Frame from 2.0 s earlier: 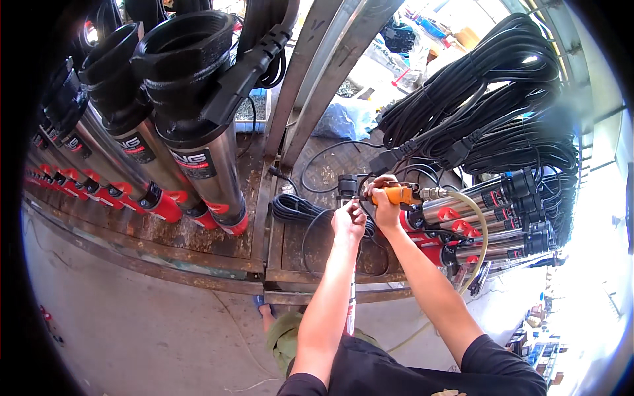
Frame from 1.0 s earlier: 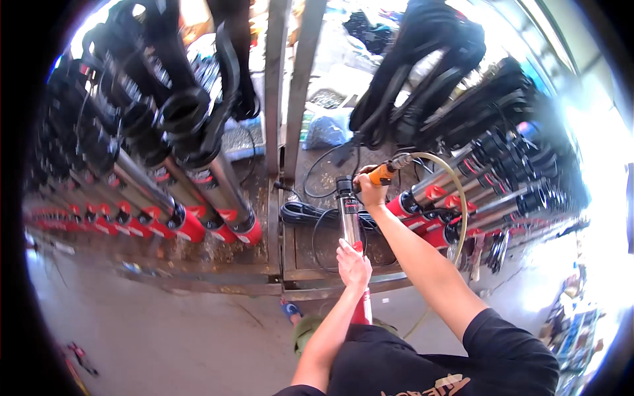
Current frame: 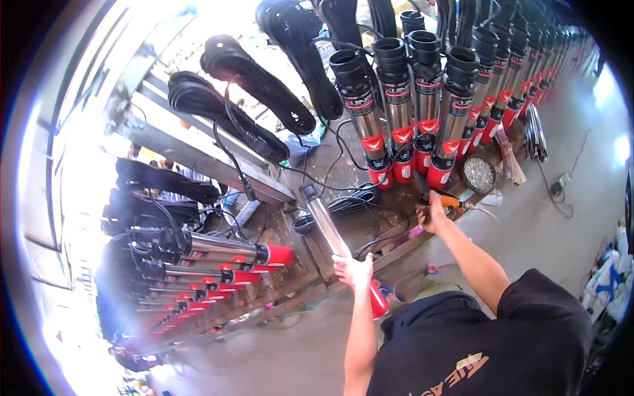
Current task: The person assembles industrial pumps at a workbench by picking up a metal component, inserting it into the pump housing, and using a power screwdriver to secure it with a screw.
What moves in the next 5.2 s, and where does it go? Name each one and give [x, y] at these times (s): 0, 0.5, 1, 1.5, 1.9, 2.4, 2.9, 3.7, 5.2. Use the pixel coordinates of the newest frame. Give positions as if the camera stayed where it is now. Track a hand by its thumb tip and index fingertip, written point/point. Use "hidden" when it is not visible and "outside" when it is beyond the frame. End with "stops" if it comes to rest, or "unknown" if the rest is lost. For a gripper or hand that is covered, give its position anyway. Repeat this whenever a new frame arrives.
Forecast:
steel pump with red base: [343, 251] [330, 256] [352, 256] [350, 256] [346, 257] [351, 258] [356, 255] [351, 245] [351, 245]
long shiny metal cable guard: hidden hidden hidden hidden hidden hidden [515, 161] [417, 250] [423, 219]
black pump power cable: [337, 209] [337, 209] [337, 209] [337, 209] [337, 209] [337, 209] [337, 209] [337, 209] [360, 197]
left hand: [366, 256]/[332, 256] [347, 264]/[323, 266] [371, 259]/[353, 261] [369, 257]/[345, 263] [363, 259]/[343, 262] [368, 257]/[339, 268] [361, 260]/[334, 258] [410, 233]/[404, 220] [386, 212]/[379, 208]
right hand: [431, 191]/[418, 205] [290, 258]/[296, 249] [383, 317]/[393, 305] [412, 264]/[417, 266] [521, 161]/[524, 166] [524, 153]/[522, 160] [513, 186]/[509, 190] [438, 254]/[437, 247] [423, 238]/[427, 239]

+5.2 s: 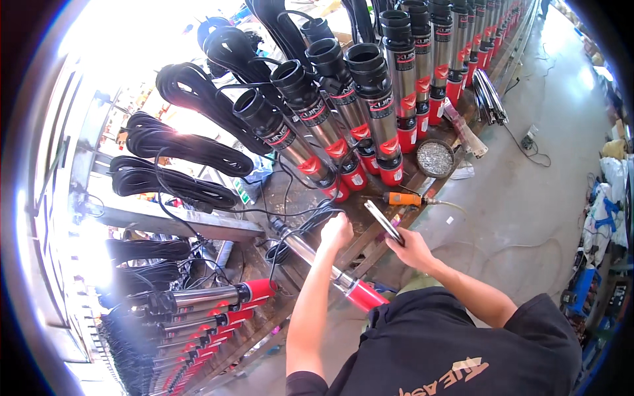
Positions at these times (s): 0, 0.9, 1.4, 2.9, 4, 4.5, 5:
long shiny metal cable guard: [384, 223] [354, 224] [308, 203] [314, 226] [317, 247] [321, 252] [321, 255]
black pump power cable: [322, 214] [299, 272] [286, 231] [305, 222] [307, 233] stops
left hand: [349, 223]/[342, 220] [269, 294]/[267, 296] [274, 258]/[270, 261] [285, 204]/[287, 206] [312, 233]/[309, 241] [305, 233]/[293, 238] [305, 236]/[292, 238]
right hand: [389, 241]/[394, 240] [361, 228]/[360, 222] [298, 218]/[279, 204] [303, 230]/[306, 222] [316, 257]/[310, 239] [443, 150]/[447, 144] [442, 146]/[443, 143]

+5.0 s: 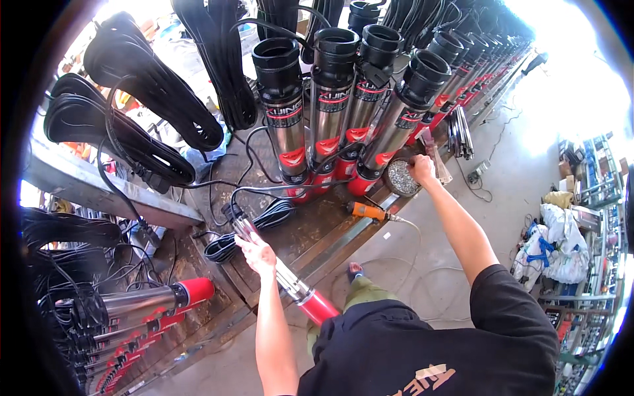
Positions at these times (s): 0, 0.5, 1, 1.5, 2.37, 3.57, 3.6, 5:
orange pneumatic screwdriver: [368, 211] [368, 211] [368, 211] [368, 211] [368, 211] [368, 211] [368, 211] [284, 209]
right hand: [409, 166]/[411, 164] [412, 173]/[417, 171] [411, 178]/[414, 175] [351, 223]/[351, 222] [244, 216]/[244, 210] [313, 212]/[311, 221] [329, 208]/[327, 219] [263, 202]/[271, 166]

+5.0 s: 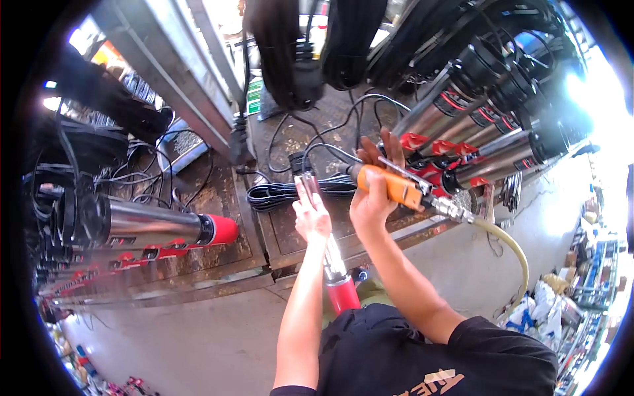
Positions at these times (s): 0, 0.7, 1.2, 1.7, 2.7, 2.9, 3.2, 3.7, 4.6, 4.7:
steel pump with red base: [323, 238] [324, 233] [324, 233] [324, 233] [325, 234] [325, 234] [328, 232] [331, 230] stops
orange pneumatic screwdriver: [393, 187] [347, 148] [347, 150] [342, 155] [343, 148] [343, 145] [340, 153] [338, 147] [347, 142] [347, 145]
right hand: [375, 169]/[395, 138] [326, 147]/[324, 143] [324, 148]/[323, 142] [320, 151]/[322, 145] [317, 149]/[318, 146] [319, 147]/[319, 141] [318, 152]/[317, 145] [316, 150]/[315, 140] [324, 142]/[324, 139] [322, 145]/[321, 144]

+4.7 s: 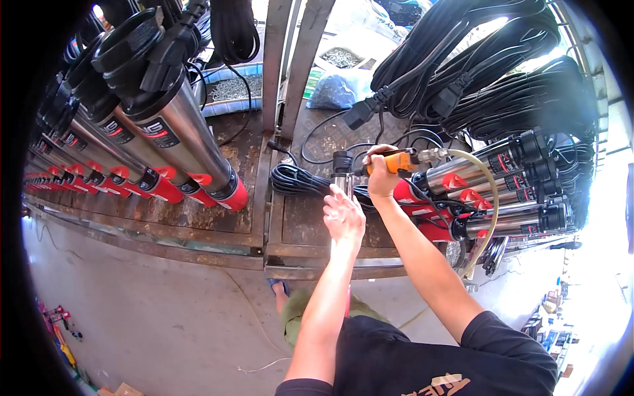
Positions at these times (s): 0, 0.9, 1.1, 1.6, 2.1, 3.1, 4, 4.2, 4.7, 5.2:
orange pneumatic screwdriver: [395, 163] [397, 175] [433, 275] [422, 349] [428, 350] [475, 319] [406, 314] [400, 305] [411, 300] [388, 298]
left hand: [352, 198]/[329, 187] [345, 196]/[324, 184] [344, 203]/[323, 187] [446, 244]/[441, 241] [443, 234]/[440, 234] [405, 269]/[413, 277] [341, 274]/[346, 283] [339, 273]/[346, 277] [340, 272]/[347, 275] [334, 267]/[341, 272]
right hand: [372, 154]/[373, 152] [378, 160]/[381, 157] [424, 256]/[430, 255] [421, 339]/[428, 339] [428, 342]/[435, 341] [467, 308]/[476, 299] [388, 304]/[391, 296] [383, 297]/[388, 288] [392, 293]/[398, 282] [367, 289]/[371, 283]

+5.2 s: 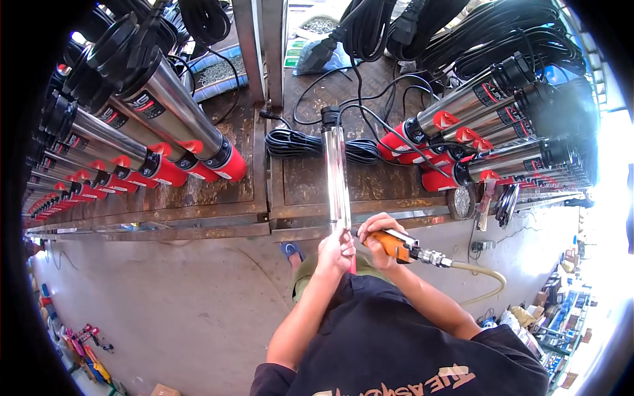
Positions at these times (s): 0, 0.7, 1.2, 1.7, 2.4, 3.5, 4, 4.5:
orange pneumatic screwdriver: [392, 245] [383, 228] [377, 224] [409, 238] [417, 244] [400, 245] [391, 230] [390, 241]
left hand: [339, 224]/[347, 228] [353, 225]/[338, 236] [349, 224]/[335, 232] [319, 232]/[323, 230] [342, 233]/[346, 236] [338, 224]/[343, 227] [339, 225]/[343, 224] [336, 231]/[332, 243]
right hand: [369, 237]/[373, 230] [360, 220]/[362, 215] [357, 219]/[360, 214] [389, 230]/[396, 222] [402, 236]/[409, 226] [385, 236]/[388, 228] [377, 223]/[380, 216] [372, 232]/[374, 227]

